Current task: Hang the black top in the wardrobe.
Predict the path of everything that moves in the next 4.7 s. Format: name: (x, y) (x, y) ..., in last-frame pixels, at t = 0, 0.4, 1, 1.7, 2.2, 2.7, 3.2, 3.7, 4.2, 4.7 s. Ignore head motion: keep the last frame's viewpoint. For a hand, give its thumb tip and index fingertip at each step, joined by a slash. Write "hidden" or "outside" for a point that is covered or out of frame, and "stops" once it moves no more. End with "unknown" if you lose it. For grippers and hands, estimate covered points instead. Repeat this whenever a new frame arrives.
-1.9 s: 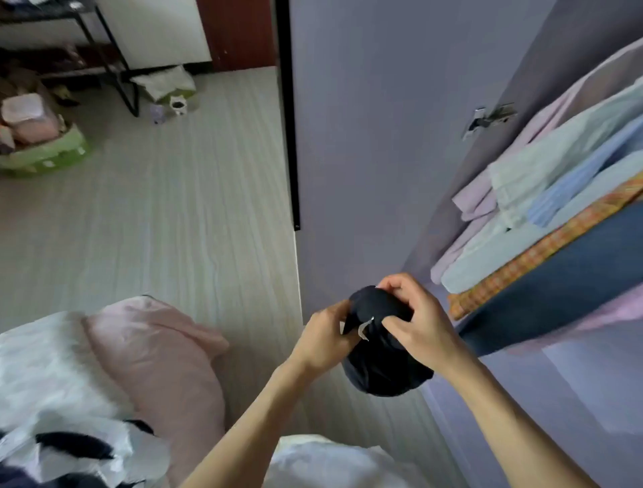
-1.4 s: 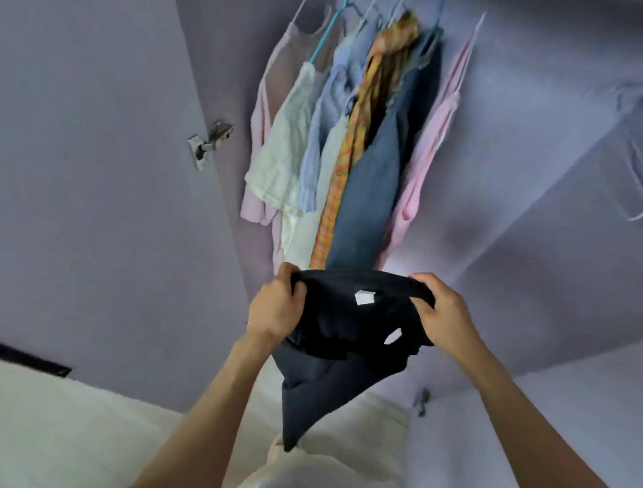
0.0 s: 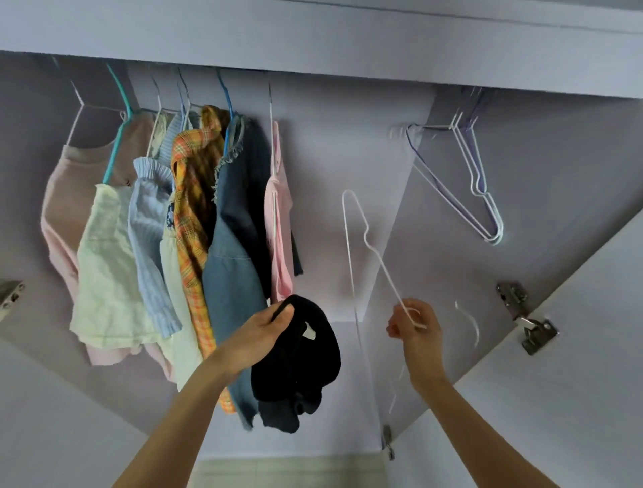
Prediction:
black top: (294, 362) (259, 427) (268, 397) (282, 407) (278, 372) (321, 380) (321, 410) (420, 387) (333, 244) (285, 235)
white wire hanger: (380, 297) (368, 328) (325, 331) (306, 336) (339, 308) (318, 319) (318, 313) (409, 276) (344, 168) (281, 140)
pink camisole: (278, 216) (278, 216) (278, 216) (278, 216) (278, 216) (278, 216) (278, 216) (279, 255) (277, 245) (261, 219)
left hand: (296, 305)/(308, 306) (273, 332)/(294, 319) (166, 391)/(193, 347) (234, 352)/(226, 316) (125, 349)/(140, 335) (270, 330)/(273, 317) (265, 328)/(273, 327) (280, 239)/(278, 228) (258, 211)/(248, 183) (249, 213)/(239, 180)
right hand: (394, 311)/(393, 310) (410, 319)/(418, 356) (346, 292)/(367, 321) (307, 292)/(330, 326) (354, 273)/(367, 306) (312, 289)/(337, 313) (405, 348)/(405, 353) (472, 342)/(474, 352) (376, 234)/(371, 233) (297, 205)/(298, 202)

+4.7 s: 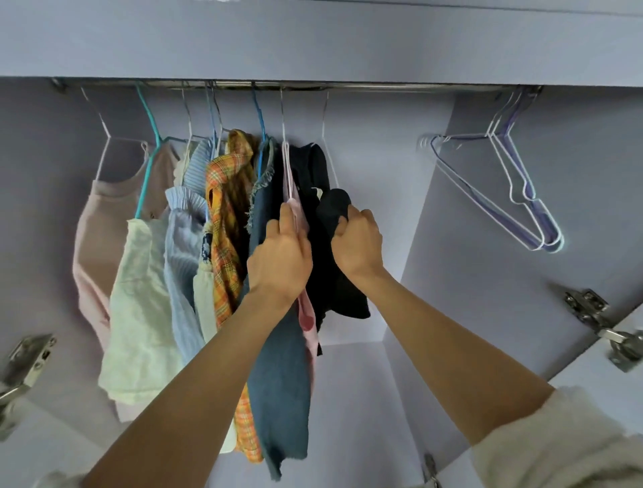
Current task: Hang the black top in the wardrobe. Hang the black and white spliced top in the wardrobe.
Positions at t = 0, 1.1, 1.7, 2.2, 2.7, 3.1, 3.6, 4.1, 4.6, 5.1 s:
black top: (328, 252) hidden hidden hidden hidden (312, 207) stops
dark top with white collar: hidden hidden hidden hidden hidden outside outside (438, 381) (403, 308) (409, 298)
white wire hanger: hidden hidden hidden hidden hidden hidden hidden hidden (499, 167) (479, 165)
pink camisole: (299, 236) hidden hidden hidden hidden (285, 219) stops

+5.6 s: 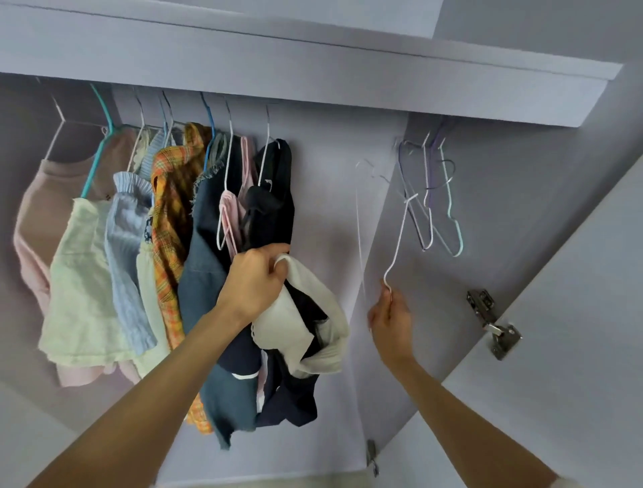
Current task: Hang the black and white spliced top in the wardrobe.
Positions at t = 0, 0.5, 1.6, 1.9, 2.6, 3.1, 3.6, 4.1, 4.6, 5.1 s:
dark top with white collar: (289, 337) (259, 400) (232, 408) (217, 425) (193, 411) (186, 419) (207, 393) (234, 377) (264, 391) (233, 395)
white wire hanger: (392, 236) (344, 337) (311, 310) (294, 319) (286, 303) (251, 315) (226, 342) (289, 309) (278, 329) (230, 317)
left hand: (278, 258)/(288, 242) (247, 312)/(254, 292) (211, 316)/(222, 303) (228, 309)/(237, 297) (188, 309)/(189, 301) (135, 290)/(125, 281) (139, 325)/(144, 312) (140, 367)/(115, 324) (219, 325)/(219, 285) (199, 308)/(206, 314)
right hand: (384, 293)/(377, 284) (399, 312)/(382, 335) (361, 290)/(345, 306) (331, 302)/(321, 320) (332, 285)/(318, 299) (297, 299)/(284, 307) (249, 299)/(250, 312) (317, 272)/(310, 295) (299, 288)/(295, 309) (357, 334)/(348, 304)

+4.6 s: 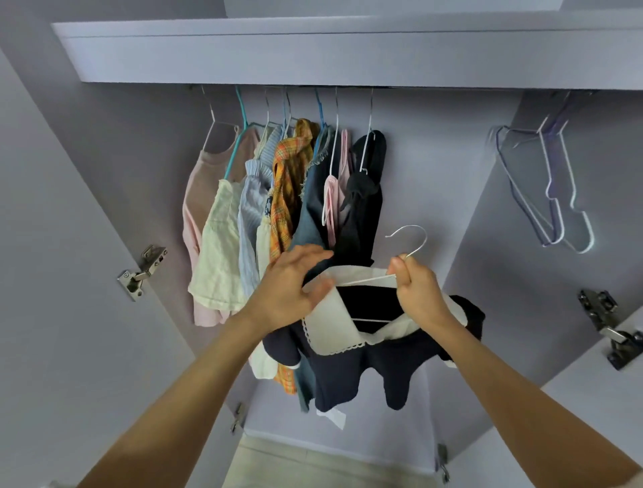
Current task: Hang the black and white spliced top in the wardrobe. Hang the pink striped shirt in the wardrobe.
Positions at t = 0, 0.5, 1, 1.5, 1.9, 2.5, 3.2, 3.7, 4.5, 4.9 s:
black top: (362, 201) (362, 201) (362, 201) (362, 201) (362, 201) (370, 213) (358, 212) (354, 217) stops
dark top with white collar: (362, 337) (327, 341) (316, 322) (299, 325) (394, 377) (454, 310) (406, 224) (392, 222) stops
white wire hanger: (382, 282) (341, 266) (286, 252) (321, 271) (383, 287) (459, 218) (392, 125) (393, 116) stops
left hand: (329, 276)/(330, 245) (313, 262)/(317, 268) (253, 263)/(259, 265) (290, 271)/(295, 272) (348, 273)/(351, 267) (365, 199)/(356, 168) (357, 202)/(350, 176) (344, 261)/(343, 238) unknown
right hand: (396, 257)/(391, 277) (449, 312)/(441, 283) (470, 287)/(460, 282) (400, 290)/(393, 260) (457, 323)/(470, 337) (493, 286)/(505, 274) (402, 170)/(414, 164) (382, 275)/(378, 253) unknown

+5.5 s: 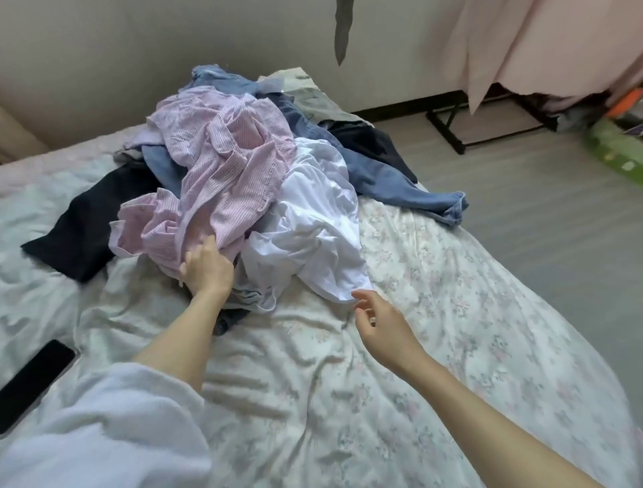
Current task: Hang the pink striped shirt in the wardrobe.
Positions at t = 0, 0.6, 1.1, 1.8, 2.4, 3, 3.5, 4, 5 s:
pink striped shirt: (213, 176) (307, 346) outside hidden hidden hidden hidden hidden hidden
left hand: (213, 259)/(204, 239) outside unknown
right hand: (356, 307)/(347, 289) (467, 447)/(445, 452) unknown

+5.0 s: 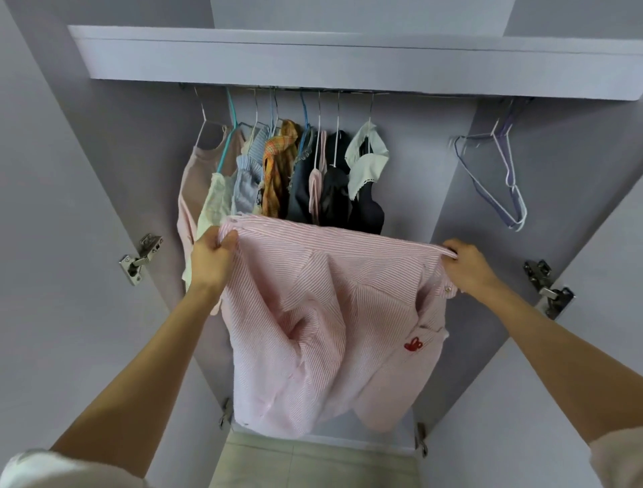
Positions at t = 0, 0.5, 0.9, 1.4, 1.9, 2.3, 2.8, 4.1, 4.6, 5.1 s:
pink striped shirt: (327, 322) (348, 370) (352, 360) (370, 304) (366, 295) (368, 309) (350, 380) (293, 352) (302, 356) (290, 354)
white wire hanger: (494, 173) (494, 173) (494, 173) (494, 160) (489, 165) (476, 163) (423, 290) (376, 351) (375, 319) (365, 309)
left hand: (232, 233)/(235, 242) (267, 286)/(259, 290) (285, 265)/(288, 263) (384, 204)/(368, 198) (385, 216)/(367, 210) (374, 218)/(359, 215) (350, 273)/(339, 274) (286, 249)/(279, 250) (303, 320)/(303, 315) (260, 273)/(275, 264)
right hand: (449, 258)/(438, 260) (431, 289)/(425, 290) (427, 266)/(416, 267) (498, 208)/(509, 198) (496, 194)/(496, 193) (489, 192)/(477, 191) (418, 306)/(419, 300) (374, 324)/(388, 345) (383, 296)/(390, 318) (361, 299)/(350, 301)

